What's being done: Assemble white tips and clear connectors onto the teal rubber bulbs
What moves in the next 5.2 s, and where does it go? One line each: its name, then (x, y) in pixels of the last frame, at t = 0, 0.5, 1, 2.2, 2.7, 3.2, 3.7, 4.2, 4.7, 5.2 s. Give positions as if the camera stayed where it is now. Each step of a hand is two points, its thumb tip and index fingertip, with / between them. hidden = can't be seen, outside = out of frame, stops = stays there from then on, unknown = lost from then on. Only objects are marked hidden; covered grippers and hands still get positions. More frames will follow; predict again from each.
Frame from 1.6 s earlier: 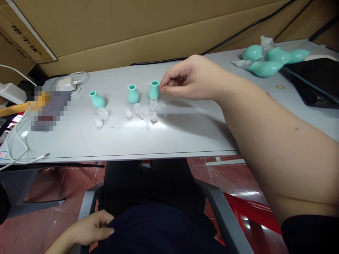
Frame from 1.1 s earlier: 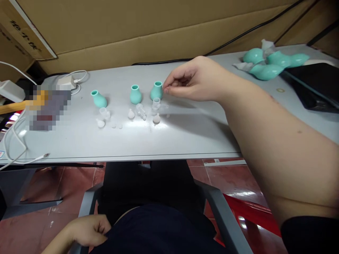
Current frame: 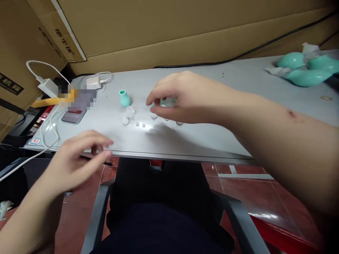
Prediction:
small clear ring: (137, 125) (137, 125) (136, 124) (125, 119) (127, 123) hidden hidden hidden hidden hidden
left hand: (109, 151)/(113, 149) (127, 123)/(129, 118) (123, 123)/(125, 122) (126, 121)/(120, 117) (129, 124)/(122, 121) (130, 126)/(123, 123) (134, 134)/(123, 125) (127, 122)/(119, 120) stops
right hand: (154, 106)/(148, 109) (146, 124)/(149, 127) (139, 122)/(143, 129) (126, 118)/(122, 125) (127, 123)/(128, 125) (128, 124)/(129, 122) (126, 127)/(125, 126) (121, 126)/(125, 122) (128, 117)/(130, 125) (128, 119)/(129, 126)

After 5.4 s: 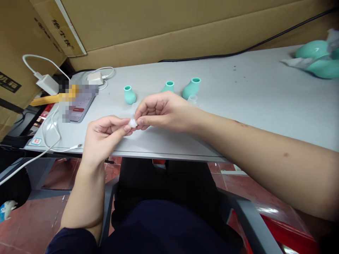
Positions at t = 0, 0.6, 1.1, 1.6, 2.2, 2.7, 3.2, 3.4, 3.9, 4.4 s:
white pointed tip: (133, 123) (131, 124) (135, 132) (131, 128) (132, 125) stops
clear plastic connector: hidden hidden (136, 110) (136, 110) (136, 110) (136, 111) (144, 76) (152, 74) (151, 76) (153, 78)
small translucent cap: hidden hidden hidden (151, 123) (148, 116) (146, 109) (156, 76) (161, 72) (157, 76) (157, 77)
left hand: (138, 124)/(129, 121) (137, 127)/(128, 121) (142, 136)/(132, 134) (128, 128)/(137, 127) (132, 116)/(128, 111) (133, 113)/(135, 111) (147, 78)/(151, 71) (154, 73)/(159, 65) (157, 73)/(152, 66) (158, 75)/(153, 70)
right hand: (132, 125)/(136, 121) (136, 121)/(137, 128) (131, 139)/(137, 133) (152, 110)/(145, 116) (151, 117)/(157, 128) (148, 104)/(144, 112) (149, 77)/(152, 83) (150, 70)/(158, 77) (153, 73)/(157, 80) (149, 80)/(158, 80)

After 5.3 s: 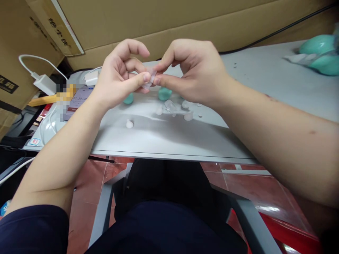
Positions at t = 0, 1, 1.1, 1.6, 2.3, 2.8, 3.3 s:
teal rubber bulb: (128, 98) (127, 94) (129, 94) (139, 87) (137, 89) (136, 91) (135, 92)
clear plastic connector: (150, 78) (154, 74) (154, 73) (152, 74) (150, 84) (147, 88) (147, 91)
left hand: (151, 76)/(147, 59) (132, 100)/(130, 93) (134, 100)/(132, 94) (145, 91)/(143, 92) (147, 90)/(141, 94) (142, 94)/(140, 95) (140, 97)/(131, 96)
right hand: (143, 82)/(157, 80) (147, 79)/(163, 77) (147, 77)/(163, 76) (149, 70)/(166, 76) (146, 90)/(142, 86) (149, 91)/(140, 92) (149, 96)/(139, 97)

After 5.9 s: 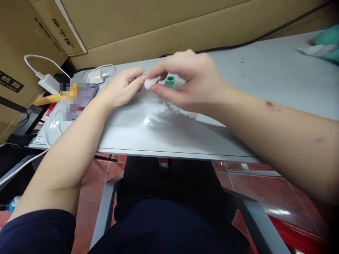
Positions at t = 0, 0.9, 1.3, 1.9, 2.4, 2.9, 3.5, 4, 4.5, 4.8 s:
teal rubber bulb: hidden (138, 87) (138, 89) (138, 89) (139, 89) (132, 86) (128, 88) (127, 83) (127, 76) (127, 76)
white pointed tip: (151, 83) (158, 76) (157, 82) (156, 83) (154, 84) (132, 56) (118, 63) stops
clear plastic connector: (144, 77) (150, 80) (150, 84) (149, 84) (148, 85) (131, 68) (121, 73) stops
small clear ring: hidden hidden hidden hidden hidden (178, 112) (178, 112) (178, 108) (179, 103) (179, 100)
left hand: (145, 78)/(138, 88) (154, 84)/(147, 90) (150, 88)/(150, 90) (148, 88)/(146, 91) (148, 89)/(145, 92) (144, 68)/(134, 68) (138, 71)/(120, 48) unknown
right hand: (149, 86)/(146, 89) (154, 81)/(155, 79) (147, 86)/(156, 84) (152, 84)/(156, 86) (152, 85)/(156, 87) (163, 70)/(152, 58) (177, 105)/(178, 112) (177, 109)/(176, 118) (177, 110)/(180, 120) (178, 97)/(176, 107)

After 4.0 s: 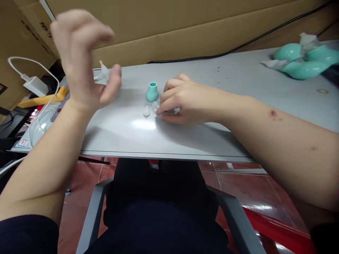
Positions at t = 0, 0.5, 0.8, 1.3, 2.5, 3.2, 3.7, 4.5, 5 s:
teal rubber bulb: (113, 87) (110, 81) stops
white pointed tip: (146, 111) (147, 111) (146, 108) (158, 84) (161, 82) (162, 88) (163, 80) (169, 81) (167, 84)
small clear ring: (160, 111) (161, 107) (161, 105) (163, 84) hidden hidden hidden hidden hidden
right hand: (161, 112)/(161, 120) (162, 113)/(164, 122) (160, 102)/(159, 111) (153, 84)/(165, 81) (157, 83)/(168, 80) (159, 96)/(167, 84) (151, 89)/(167, 77) (155, 84)/(168, 81) (158, 88)/(169, 84)

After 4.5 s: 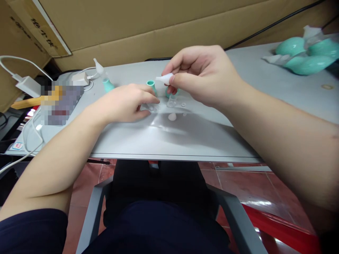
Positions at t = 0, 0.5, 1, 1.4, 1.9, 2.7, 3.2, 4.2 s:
white pointed tip: (165, 79) (164, 82) (172, 69) (168, 75) (166, 75) (152, 112) stops
clear plastic connector: (152, 107) (149, 105) (152, 92) (150, 86) (149, 74) (145, 66) (146, 63) (146, 75)
left hand: (142, 114)/(156, 111) (145, 111)/(154, 108) (154, 97)/(150, 91) (160, 91)/(148, 82) (171, 79)/(151, 80) (163, 73)/(151, 68) (164, 71)/(146, 60) (161, 85)/(153, 68)
right hand: (151, 83)/(165, 79) (155, 86)/(165, 82) (164, 81)/(164, 67) (157, 90)/(163, 78) (151, 83)/(163, 77) (153, 113)/(149, 114) (148, 97)/(155, 87) (160, 105)/(164, 115)

